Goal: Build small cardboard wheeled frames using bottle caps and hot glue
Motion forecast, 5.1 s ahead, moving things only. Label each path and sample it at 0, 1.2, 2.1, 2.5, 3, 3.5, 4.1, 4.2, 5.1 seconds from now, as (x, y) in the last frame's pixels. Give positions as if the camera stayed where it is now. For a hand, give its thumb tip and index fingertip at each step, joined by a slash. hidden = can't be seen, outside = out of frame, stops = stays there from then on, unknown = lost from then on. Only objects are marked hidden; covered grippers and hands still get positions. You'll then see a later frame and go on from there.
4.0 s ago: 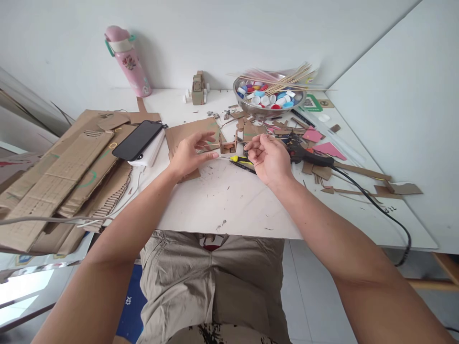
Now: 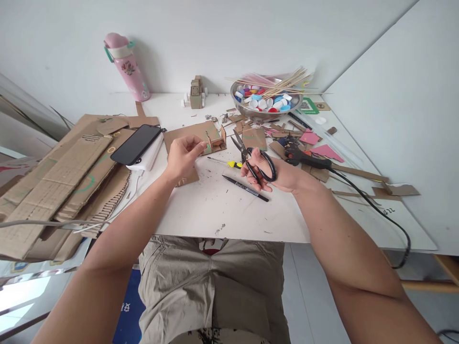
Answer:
small cardboard frame: (217, 143) (221, 145) (218, 143) (220, 145) (221, 148) (219, 148) (216, 148) (216, 150) (219, 160)
wooden skewer: (238, 136) (240, 138) (236, 136) (236, 137) (235, 143) (220, 147) (216, 148) (217, 149) (220, 159)
black scissors: (252, 159) (247, 157) (241, 155) (243, 154) (244, 156) (266, 148) hidden hidden (282, 168)
yellow and black screwdriver: (234, 164) (234, 164) (234, 164) (234, 164) (234, 164) (234, 164) (238, 159) (236, 159) (250, 151)
left hand: (206, 143)/(200, 151) (209, 145)/(202, 154) (204, 144)/(197, 151) (210, 146)/(201, 155) (209, 149)/(201, 156) (206, 150)/(198, 157) (204, 150)/(197, 156) (204, 150)/(199, 157) (207, 160)/(204, 165)
right hand: (246, 140)/(244, 176) (227, 166)/(247, 172) (222, 145)/(239, 166) (235, 144)/(240, 167) (221, 162)/(254, 168) (244, 152)/(267, 160) (259, 155)/(247, 151) (247, 158)/(236, 157) (246, 158)/(239, 156)

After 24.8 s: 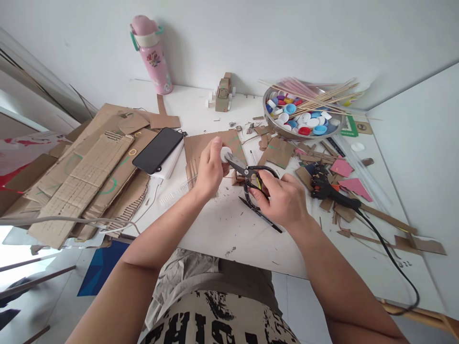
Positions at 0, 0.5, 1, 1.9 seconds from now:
black scissors: (252, 178) (243, 183) (245, 187) (314, 195)
white bottle cap: (226, 154) (221, 153) (223, 147) (208, 144)
left hand: (224, 123)/(223, 154) (211, 131)/(214, 152) (215, 127)/(218, 143) (209, 116)/(211, 147)
right hand: (247, 185)/(245, 174) (239, 188)/(236, 184) (244, 187)/(235, 197) (316, 193)/(284, 211)

